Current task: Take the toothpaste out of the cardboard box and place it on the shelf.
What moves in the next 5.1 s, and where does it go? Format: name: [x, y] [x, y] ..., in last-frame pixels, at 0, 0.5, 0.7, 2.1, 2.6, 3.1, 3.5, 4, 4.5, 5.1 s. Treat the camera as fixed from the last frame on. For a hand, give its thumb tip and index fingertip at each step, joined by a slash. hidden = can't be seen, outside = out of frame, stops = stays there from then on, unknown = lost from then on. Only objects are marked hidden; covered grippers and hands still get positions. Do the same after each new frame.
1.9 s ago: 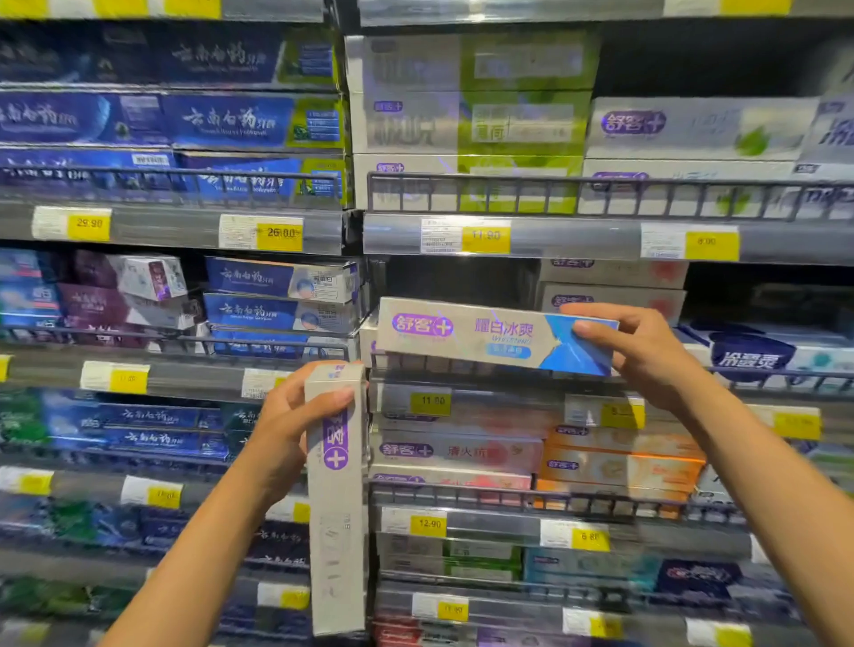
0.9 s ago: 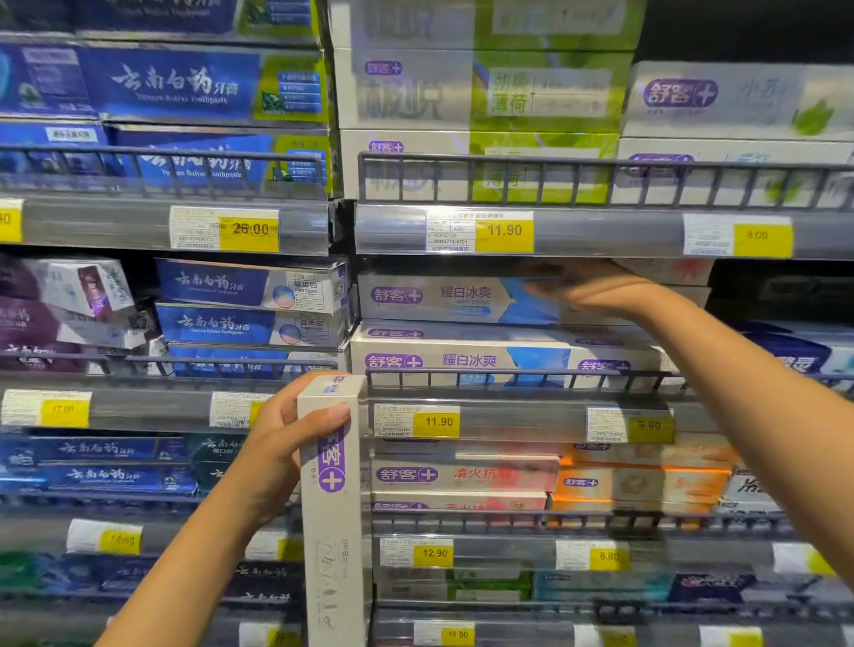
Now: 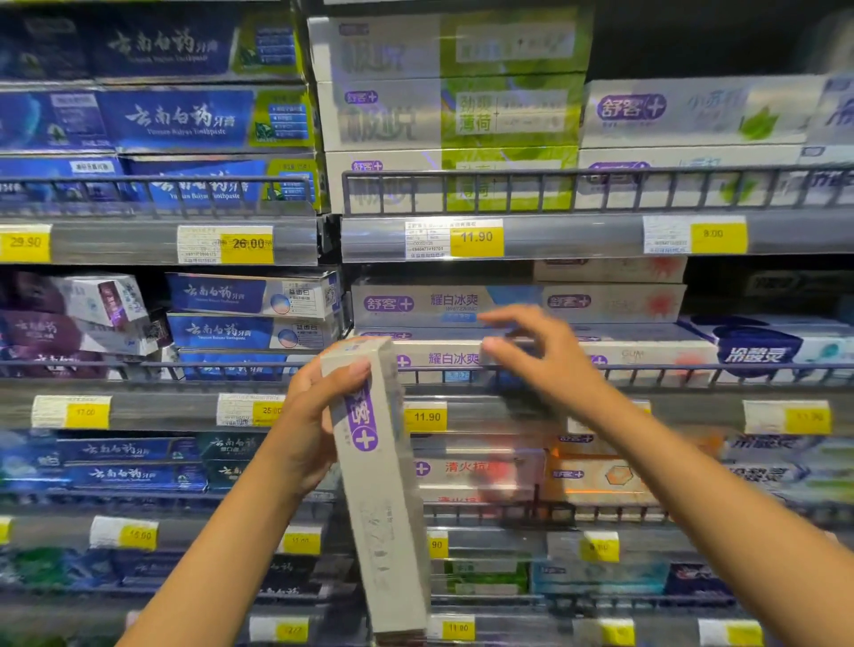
white and light-blue toothpaste box: [378, 483] [463, 454] [493, 422] [461, 405] [418, 342] [467, 402] [508, 343] [487, 311] [462, 321] [452, 321]
left hand: [371, 382]/[390, 350] [425, 295]/[454, 296] [366, 306]/[398, 310] [390, 399]/[394, 363] [461, 367]/[431, 344] [468, 433]/[483, 377] [454, 387]/[425, 328] [400, 314]/[405, 309] [393, 337]/[369, 306] [389, 350]/[353, 312]
right hand: [477, 343]/[473, 320] [455, 467]/[432, 449] [486, 438]/[472, 419] [562, 339]/[557, 355] [535, 386]/[488, 374] [525, 339]/[504, 293] [581, 310]/[578, 295] [565, 300]/[561, 294] [530, 316]/[564, 292] [517, 317]/[550, 295]

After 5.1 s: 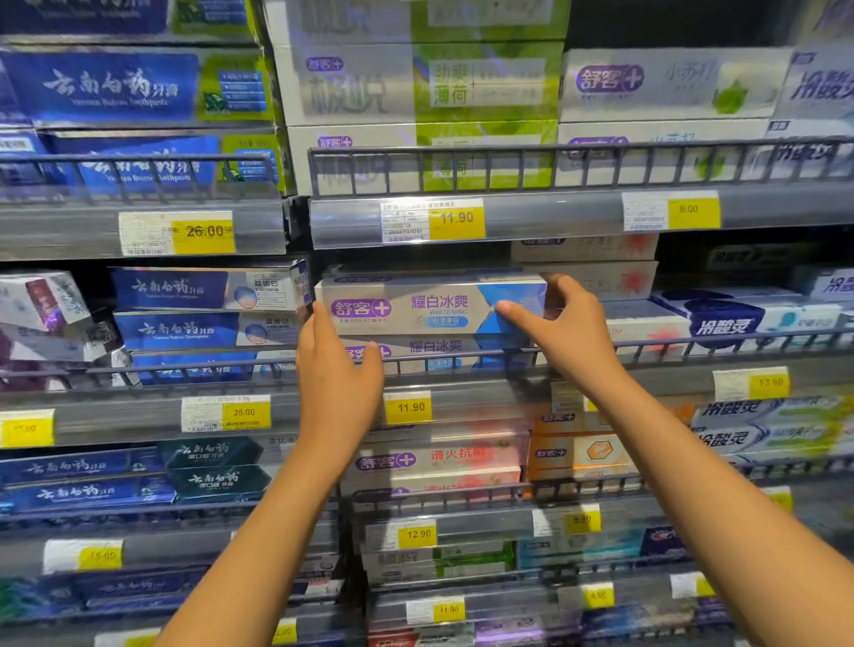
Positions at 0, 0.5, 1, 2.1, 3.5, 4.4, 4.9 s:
left hand: [369, 340]/[327, 302] [367, 344]/[330, 307] [532, 612]/[473, 571] outside outside [765, 637]/[691, 553] [746, 448]/[761, 438]
right hand: [501, 300]/[531, 276] [499, 302]/[528, 281] [588, 628]/[590, 569] outside outside outside outside

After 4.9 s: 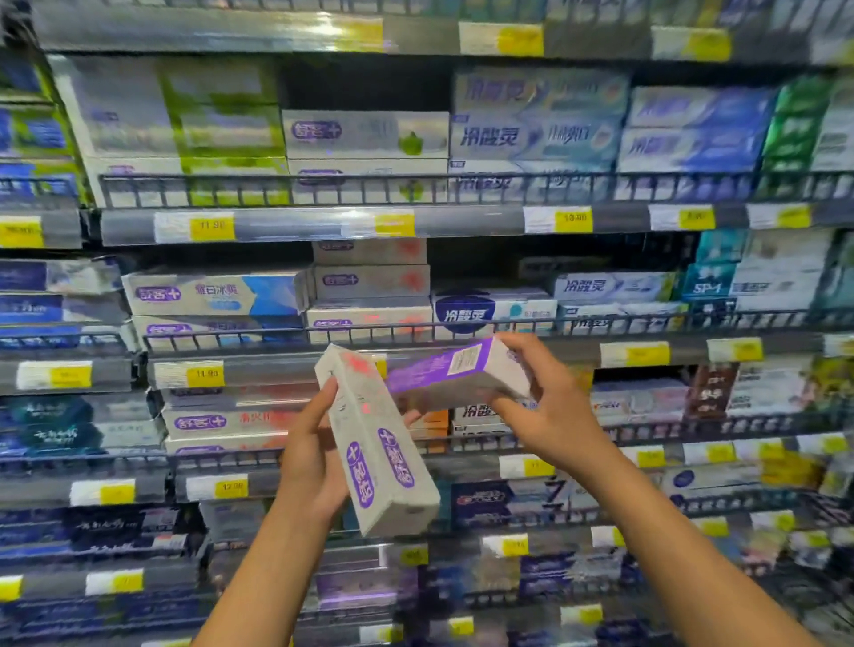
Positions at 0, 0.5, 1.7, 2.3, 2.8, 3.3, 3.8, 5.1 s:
white toothpaste box with red flower: [456, 374] [454, 369] [406, 330] [366, 273] [360, 284] [361, 277] [361, 277] hidden
white toothpaste box with red flower: [375, 440] [396, 422] [294, 415] [292, 415] [296, 413] [339, 370] [390, 328] [370, 293]
left hand: [344, 380]/[376, 379] [364, 377]/[371, 366] [306, 376]/[312, 353] [295, 381]/[299, 357] [304, 380]/[302, 361] [361, 328]/[381, 334] [365, 305]/[387, 304] [285, 331]/[281, 318]
right hand: [478, 389]/[484, 338] [480, 392]/[454, 368] [422, 351]/[415, 323] [387, 280]/[386, 255] [384, 283]/[381, 258] [374, 329]/[347, 286] [425, 285]/[411, 266] [403, 283]/[411, 268]

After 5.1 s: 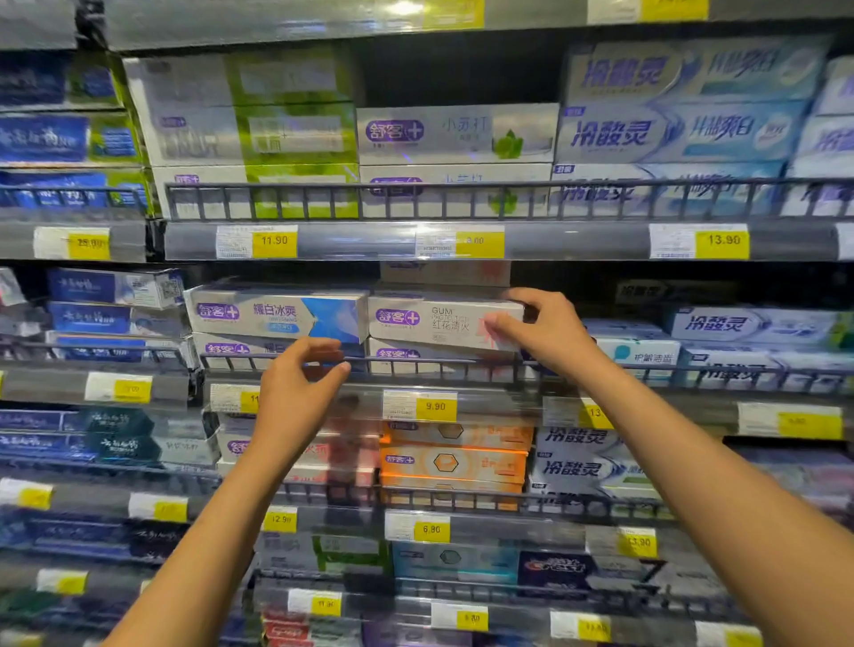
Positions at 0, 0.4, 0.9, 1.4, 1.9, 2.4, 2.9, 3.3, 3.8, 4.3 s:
left hand: [345, 364]/[341, 347] [360, 371]/[352, 357] [374, 464]/[334, 424] outside outside outside outside outside outside [404, 588]/[429, 527]
right hand: [484, 313]/[494, 293] [486, 317]/[493, 300] [464, 402]/[491, 357] outside outside outside outside outside [486, 623]/[495, 616] [581, 483]/[583, 502]

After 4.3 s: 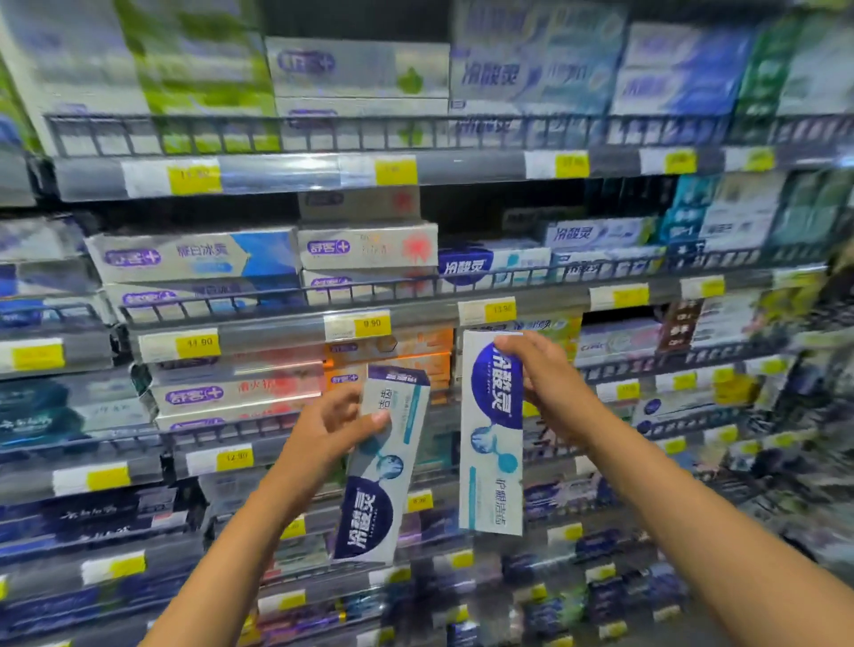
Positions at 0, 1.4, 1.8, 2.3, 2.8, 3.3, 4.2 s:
white and navy toothpaste box: [492, 432] [565, 278] [563, 235] [519, 221] [494, 225] [532, 214] [532, 214]
white and navy toothpaste box: [380, 464] [574, 326] [542, 336] [506, 326] [515, 312] [532, 315] [545, 237]
left hand: [386, 419]/[391, 392] [519, 308]/[512, 293] [478, 324]/[485, 308] [475, 307]/[457, 298] [490, 298]/[465, 296] [504, 301]/[487, 295] [495, 220]/[473, 217]
right hand: [494, 341]/[496, 352] [571, 299]/[563, 283] [576, 243]/[569, 228] [532, 219]/[537, 200] [513, 221]/[505, 202] [535, 231]/[524, 216] [575, 272]/[562, 261]

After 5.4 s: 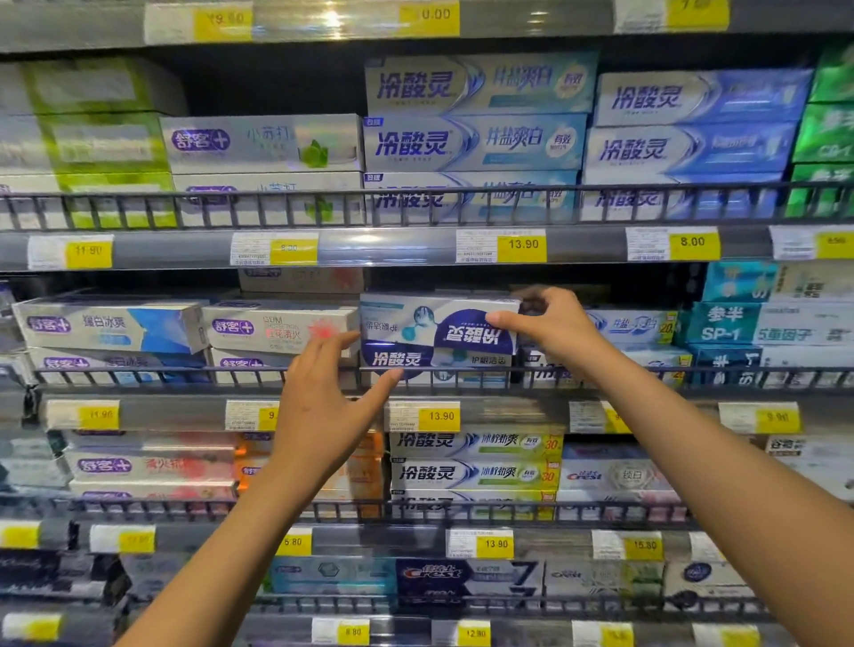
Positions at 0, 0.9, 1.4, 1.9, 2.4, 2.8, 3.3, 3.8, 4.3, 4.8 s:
white and navy toothpaste box: [439, 324] [495, 354] [462, 336] [475, 326] [437, 324] [437, 322] hidden hidden hidden hidden
left hand: [398, 368]/[363, 328] [512, 337]/[500, 295] [448, 321]/[432, 306] [405, 344]/[369, 326] [398, 380]/[361, 344] [404, 399]/[372, 363] [314, 645]/[293, 588] outside outside outside
right hand: [486, 314]/[505, 301] [515, 286]/[523, 259] [509, 388]/[512, 369] [522, 344]/[530, 330] [470, 327]/[499, 294] [473, 324]/[500, 292] [385, 611]/[411, 570] outside outside outside

